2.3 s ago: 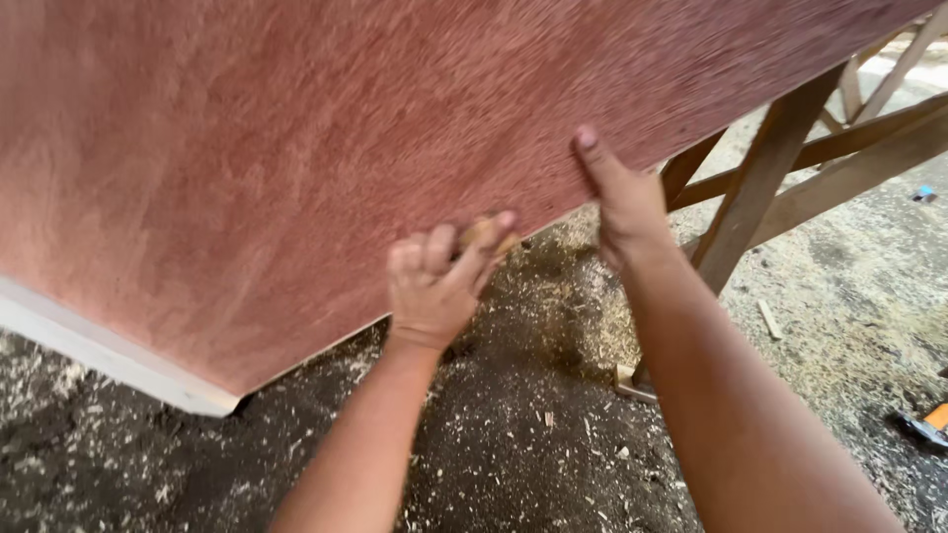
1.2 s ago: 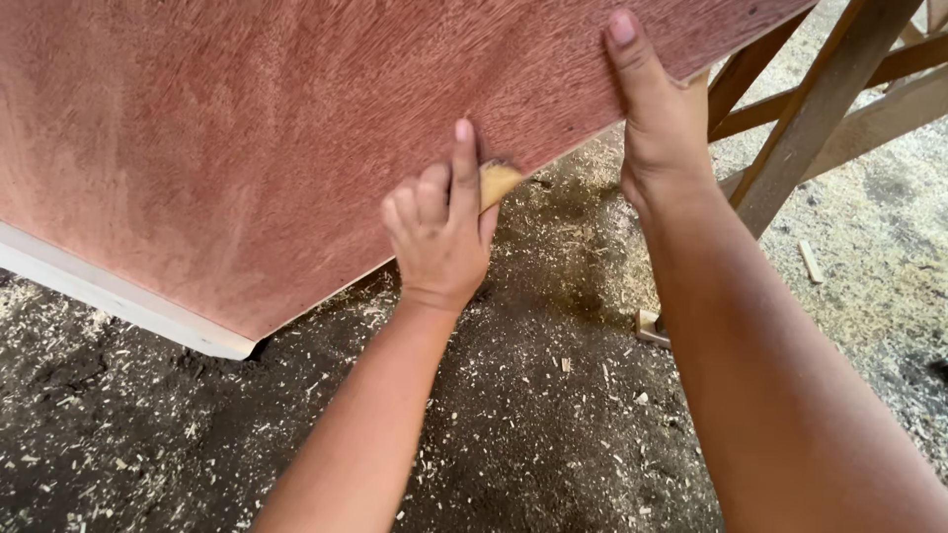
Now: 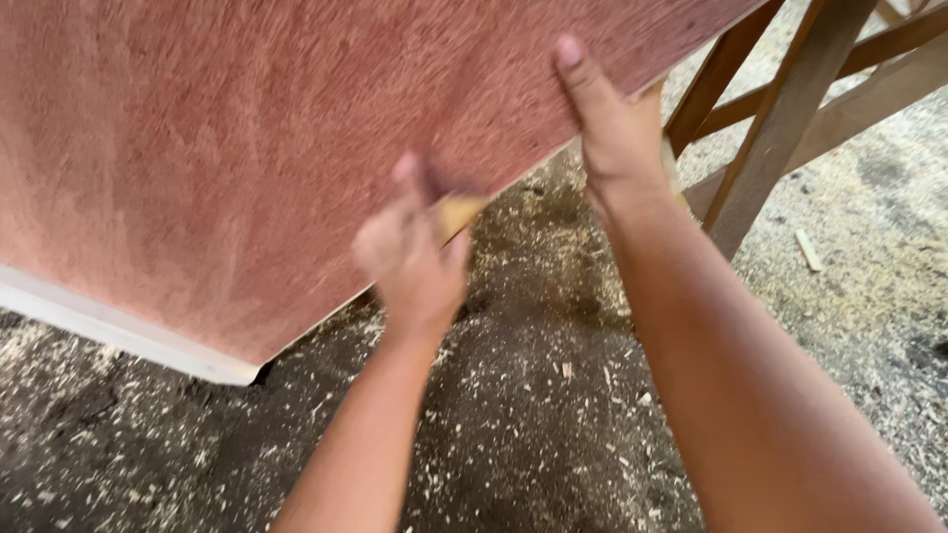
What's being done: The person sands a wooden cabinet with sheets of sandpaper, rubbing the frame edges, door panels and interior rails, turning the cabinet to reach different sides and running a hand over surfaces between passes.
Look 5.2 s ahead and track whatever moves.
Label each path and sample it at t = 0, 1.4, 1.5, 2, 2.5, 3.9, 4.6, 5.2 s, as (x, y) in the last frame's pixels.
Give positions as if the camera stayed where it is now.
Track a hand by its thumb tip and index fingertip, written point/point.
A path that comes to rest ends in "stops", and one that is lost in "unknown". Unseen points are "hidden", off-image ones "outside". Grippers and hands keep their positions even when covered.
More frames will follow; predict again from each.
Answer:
yellow-backed sandpaper sheet: (453, 216) (388, 256) (407, 253) (343, 270) (364, 265) (364, 281) (307, 333) (295, 347)
left hand: (454, 230)/(384, 182) (433, 212)/(328, 174) (443, 210)/(351, 163) (451, 239)/(365, 175) (517, 217)/(419, 148) (324, 280)/(350, 251) (287, 318)/(298, 299) (282, 339)/(287, 319)
right hand: (562, 56)/(615, 4) (553, 60)/(610, 8) (556, 60)/(608, 12) (568, 53)/(655, 27) (557, 73)/(549, 101) (358, 229)/(336, 160) (386, 237)/(369, 166) (380, 237)/(375, 164)

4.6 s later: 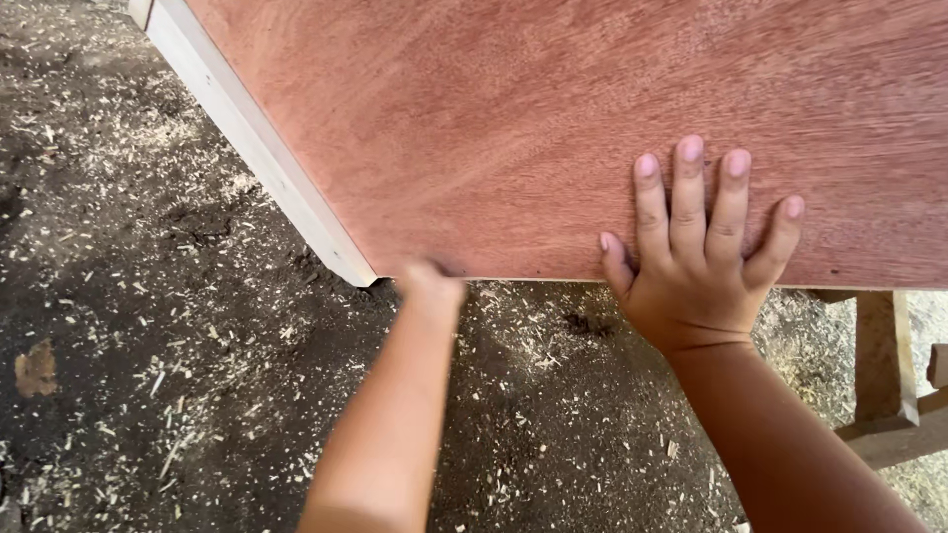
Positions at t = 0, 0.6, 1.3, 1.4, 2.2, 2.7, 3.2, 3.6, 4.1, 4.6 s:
yellow-backed sandpaper sheet: (430, 271) (411, 277) (400, 274) (425, 280) (408, 270) (603, 288) outside hidden hidden hidden
left hand: (422, 248)/(436, 233) (405, 264)/(416, 246) (401, 265)/(411, 248) (406, 263)/(409, 247) (374, 243)/(403, 221) (588, 266)/(633, 240) outside unknown
right hand: (616, 237)/(656, 154) (618, 237)/(663, 155) (625, 235)/(667, 155) (625, 234)/(673, 152) (612, 231)/(651, 155) (717, 311)/(717, 216) unknown

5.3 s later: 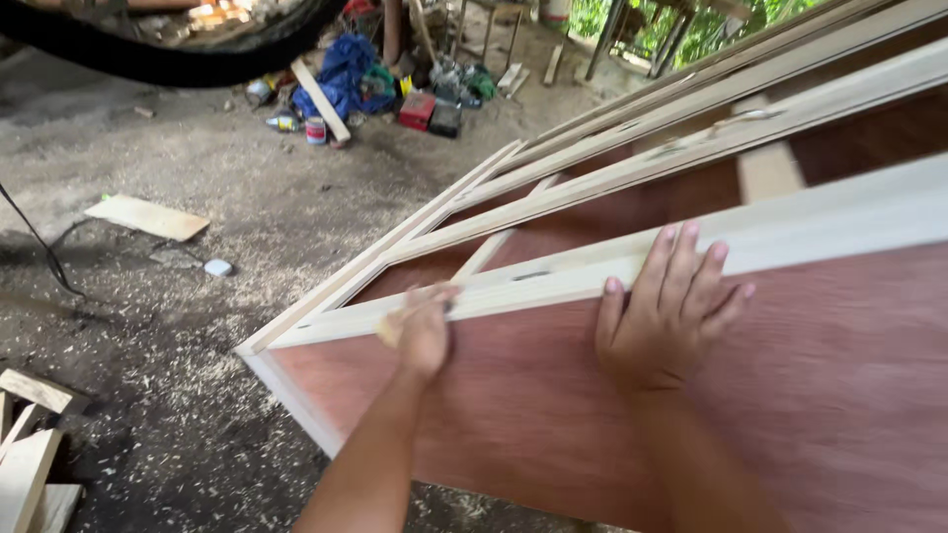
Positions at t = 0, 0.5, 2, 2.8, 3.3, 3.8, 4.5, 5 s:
yellow-backed sandpaper sheet: (406, 321) (480, 322) (364, 362) (436, 398) (427, 363) (501, 346) (480, 344) (567, 320)
left hand: (439, 293)/(461, 290) (523, 315)/(544, 303) (389, 357)/(388, 344) (440, 410)/(438, 385) (456, 379)/(460, 369) (506, 377)/(520, 351) (534, 341)/(523, 354) (582, 358)/(590, 320)
right hand: (616, 278)/(675, 229) (635, 298)/(678, 259) (414, 319)/(444, 327) (483, 313)/(506, 328) (504, 285)/(532, 302) (557, 331)/(601, 299) (613, 320)/(659, 285) (683, 263)/(741, 231)

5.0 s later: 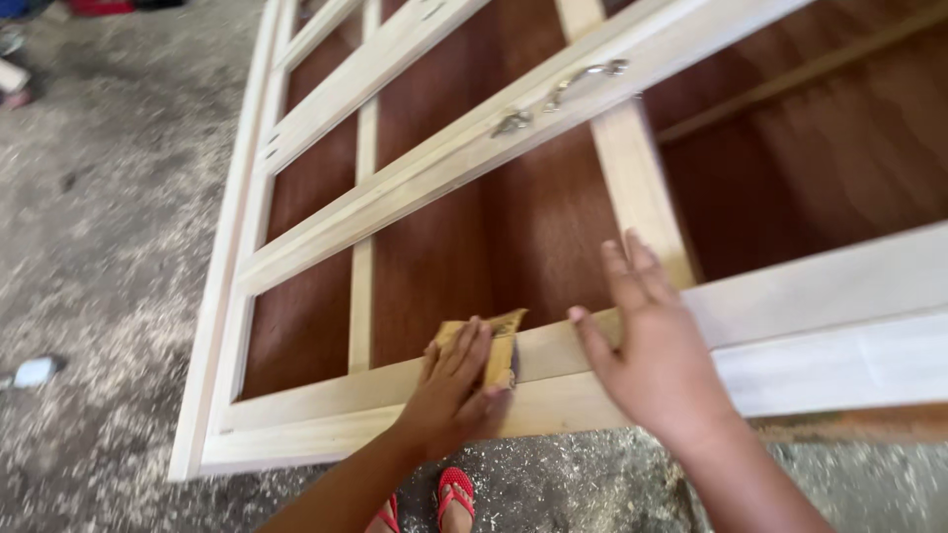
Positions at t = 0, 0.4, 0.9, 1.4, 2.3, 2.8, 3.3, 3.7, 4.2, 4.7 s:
yellow-backed sandpaper sheet: (483, 349) (727, 307) outside (779, 263) outside outside outside outside outside outside
left hand: (515, 392)/(501, 329) (715, 432)/(740, 318) outside (792, 302)/(852, 241) outside outside outside outside outside outside
right hand: (578, 313)/(614, 244) (945, 321)/outside outside outside outside outside outside outside outside outside

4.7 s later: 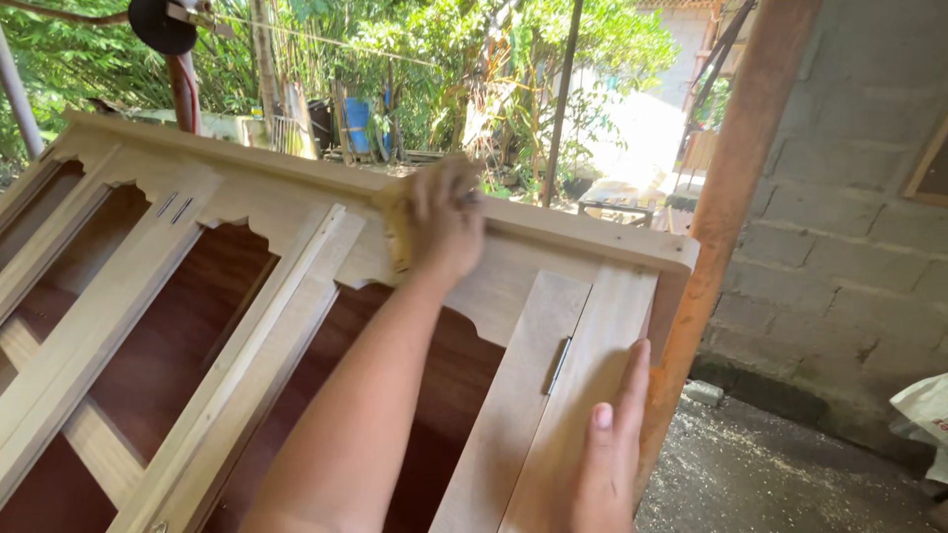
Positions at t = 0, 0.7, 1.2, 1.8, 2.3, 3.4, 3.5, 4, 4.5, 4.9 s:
yellow-backed sandpaper sheet: (419, 218) (341, 187) (623, 235) (484, 228) (397, 193) (525, 291) (395, 237) (399, 239) (478, 269) (471, 257)
left hand: (466, 199)/(459, 169) (375, 166)/(395, 169) (735, 266)/(737, 266) (570, 250)/(564, 240) (436, 211)/(429, 168) (516, 315)/(528, 265) (434, 274)/(444, 231) (435, 258)/(435, 219) (493, 290)/(486, 243) (495, 281)/(485, 233)
right hand: (607, 399)/(648, 344) (618, 415)/(655, 352) (628, 413)/(664, 350) (595, 406)/(634, 351) (593, 401)/(634, 345) (569, 391)/(623, 339) (571, 388)/(624, 339) (587, 388)/(627, 338) (586, 387)/(623, 337) (600, 392)/(644, 336)

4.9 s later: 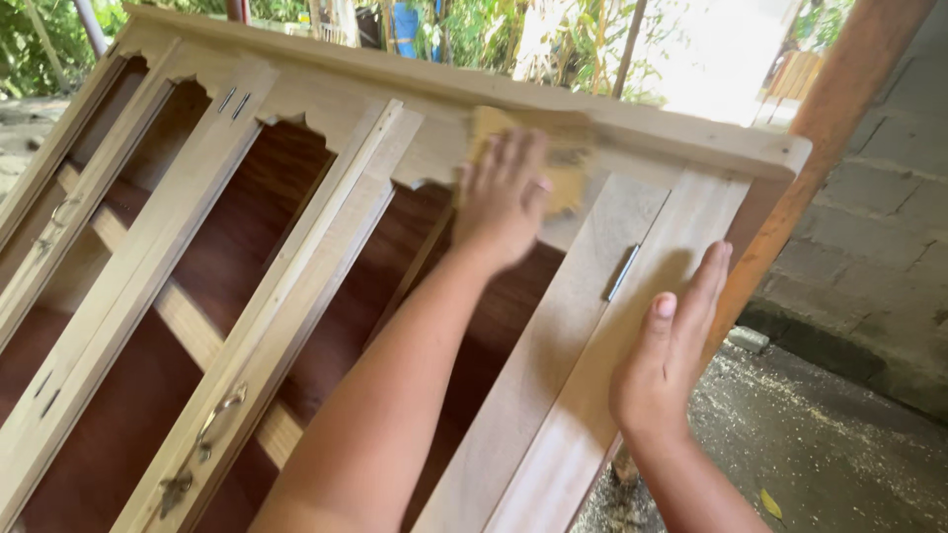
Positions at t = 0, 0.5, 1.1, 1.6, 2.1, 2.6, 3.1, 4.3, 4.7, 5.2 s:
yellow-backed sandpaper sheet: (530, 160) (499, 405) (495, 275) (545, 305) outside (420, 488) hidden outside outside outside
left hand: (553, 187)/(547, 133) (503, 401)/(493, 382) (509, 282)/(513, 281) (562, 225)/(533, 248) outside (475, 524)/(427, 459) outside outside outside outside
right hand: (663, 297)/(719, 246) (651, 289)/(700, 238) (620, 285)/(664, 228) (611, 272)/(665, 226) (621, 263)/(629, 232) outside/(338, 419) outside outside outside outside

